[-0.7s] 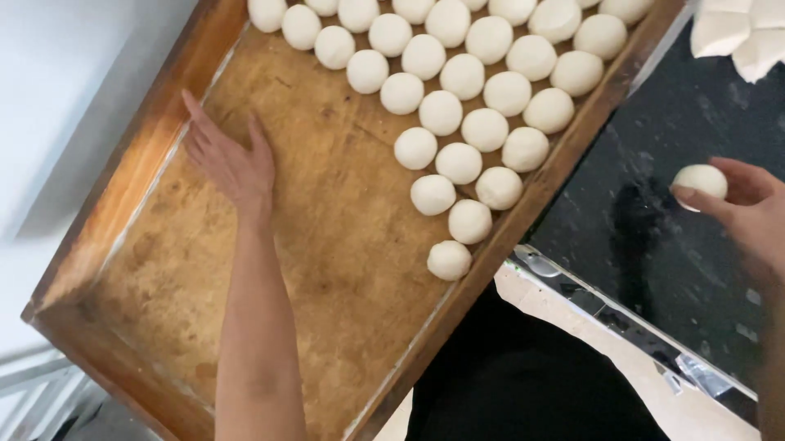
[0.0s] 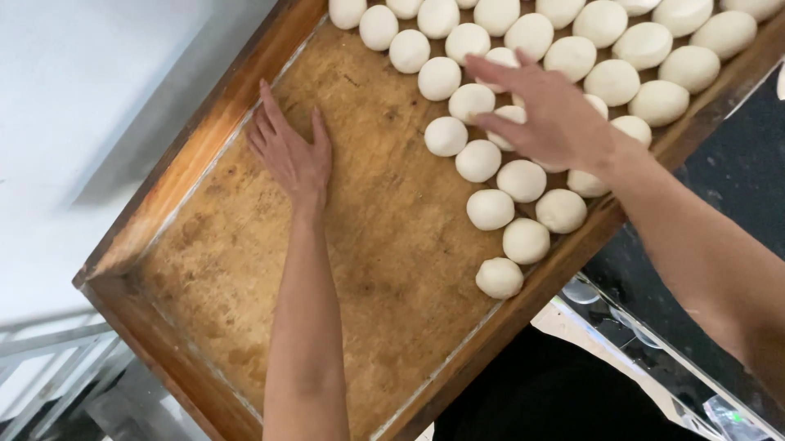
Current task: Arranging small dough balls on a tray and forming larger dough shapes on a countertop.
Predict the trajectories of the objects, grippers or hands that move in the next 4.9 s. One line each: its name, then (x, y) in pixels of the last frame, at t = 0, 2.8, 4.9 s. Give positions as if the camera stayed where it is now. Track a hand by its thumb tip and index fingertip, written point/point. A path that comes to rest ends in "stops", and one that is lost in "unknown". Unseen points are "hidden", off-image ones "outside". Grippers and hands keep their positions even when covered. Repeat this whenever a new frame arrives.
left hand: (318, 112)/(262, 85) (333, 137)/(297, 116) (303, 150)/(248, 130)
right hand: (480, 123)/(470, 62) outside unknown

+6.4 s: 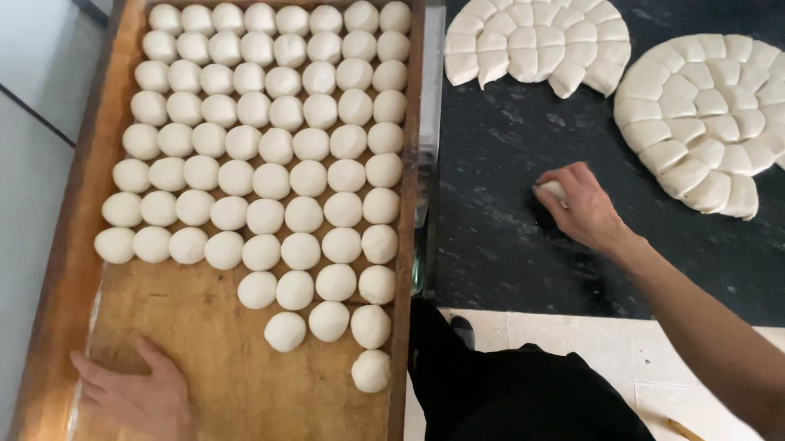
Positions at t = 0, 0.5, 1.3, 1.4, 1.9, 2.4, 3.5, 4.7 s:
small dough ball: (553, 191) (540, 240) (528, 161) (508, 187) (509, 182) (538, 175) (226, 291) (226, 291)
small dough ball: (565, 80) (565, 80) (565, 80) (565, 80) (565, 80) (565, 80) hidden (586, 125)
left hand: (141, 340)/(75, 355) (153, 340)/(93, 352) (144, 343)/(88, 354) (145, 342)/(86, 352) (142, 342)/(83, 356) (154, 336)/(95, 348) (134, 338)/(63, 355) (161, 337)/(107, 351)
right hand: (541, 196)/(543, 183) (518, 242)/(525, 238) (503, 157)/(521, 153) (478, 191)/(496, 186) (488, 180)/(500, 181) (515, 172)/(529, 171) (236, 252)/(180, 218) (578, 110)/(608, 110)

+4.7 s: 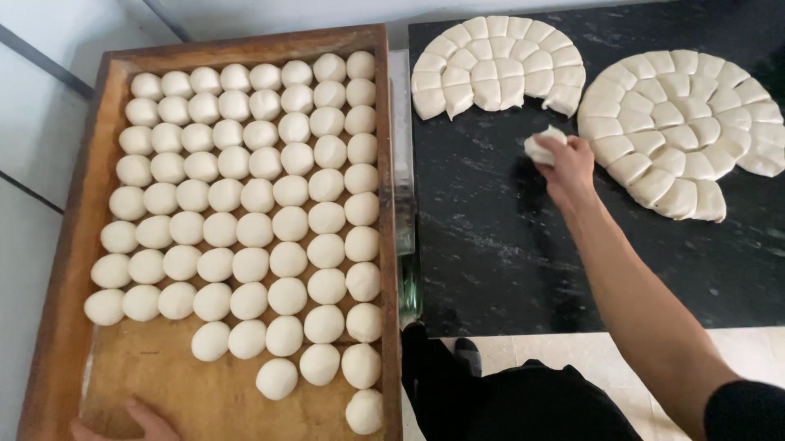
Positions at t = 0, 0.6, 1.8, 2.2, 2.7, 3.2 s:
small dough ball: (543, 147) (508, 224) (523, 222) (509, 217) (528, 192) (262, 258)
left hand: (142, 390)/(86, 410) (130, 388)/(77, 408) (125, 398)/(73, 415) (124, 397)/(68, 418) (115, 411)/(57, 433) (109, 407)/(43, 433)
right hand: (534, 134)/(563, 132) (492, 226)/(499, 222) (507, 219)/(514, 212) (496, 214)/(502, 210) (515, 202)/(528, 180) (291, 272)/(262, 234)

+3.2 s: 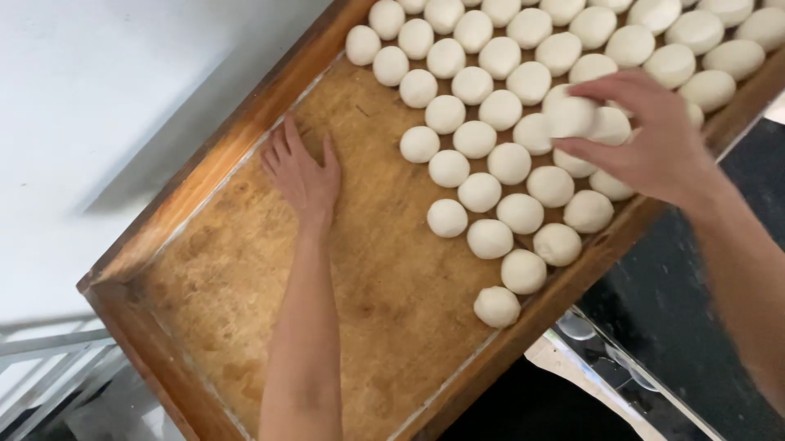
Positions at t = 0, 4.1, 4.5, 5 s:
small dough ball: (569, 116) (405, 120) stops
left hand: (329, 135)/(287, 114) (343, 146)/(313, 126) (360, 135)/(324, 120) (349, 140)/(318, 117)
right hand: (565, 151)/(576, 95) (784, 302)/outside outside outside

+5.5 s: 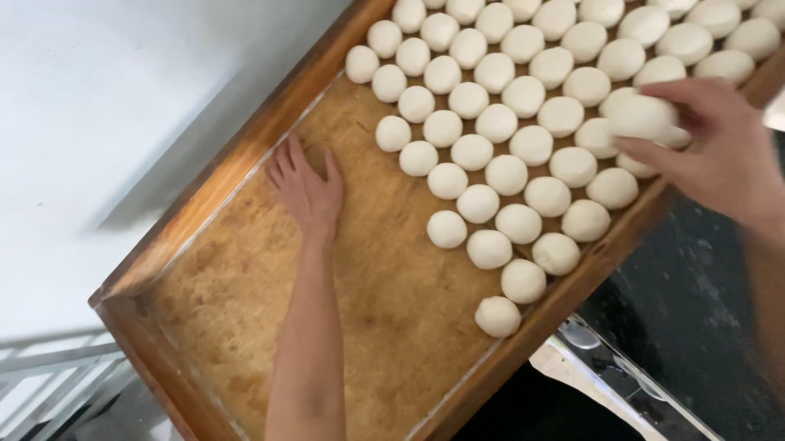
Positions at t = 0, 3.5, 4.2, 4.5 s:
small dough ball: (642, 118) (377, 111) stops
right hand: (629, 151)/(648, 95) (756, 285)/(779, 292) outside outside

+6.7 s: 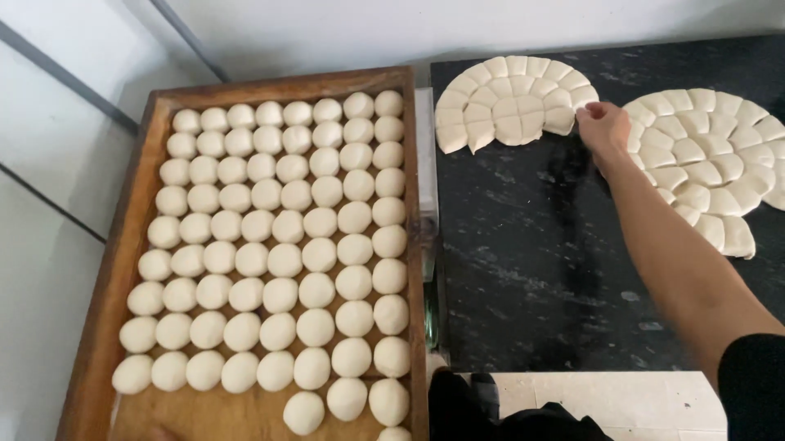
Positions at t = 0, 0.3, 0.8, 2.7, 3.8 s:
small dough ball: (585, 98) (598, 95) (592, 195) (497, 242) (487, 241)
right hand: (578, 111)/(586, 108) (577, 89)/(606, 99) (589, 181)/(596, 175) (476, 250)/(485, 239) (472, 245)/(479, 233)

